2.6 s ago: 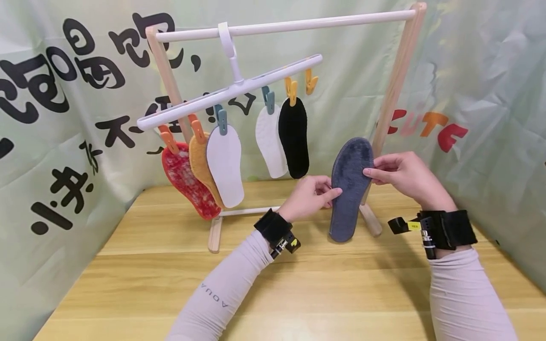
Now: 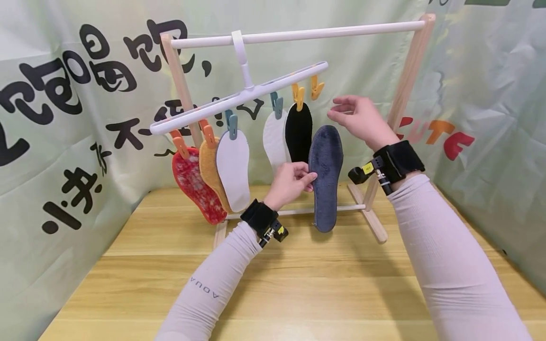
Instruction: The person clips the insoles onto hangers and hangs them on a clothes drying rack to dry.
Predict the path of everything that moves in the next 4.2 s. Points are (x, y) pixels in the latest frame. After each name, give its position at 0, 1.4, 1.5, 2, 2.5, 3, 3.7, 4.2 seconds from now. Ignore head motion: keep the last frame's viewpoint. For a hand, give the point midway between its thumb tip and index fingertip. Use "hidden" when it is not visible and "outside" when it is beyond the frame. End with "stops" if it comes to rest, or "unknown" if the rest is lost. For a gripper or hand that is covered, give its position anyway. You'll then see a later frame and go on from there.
right hand: (335, 105) (324, 85) (324, 86) (328, 91) (329, 96) stops

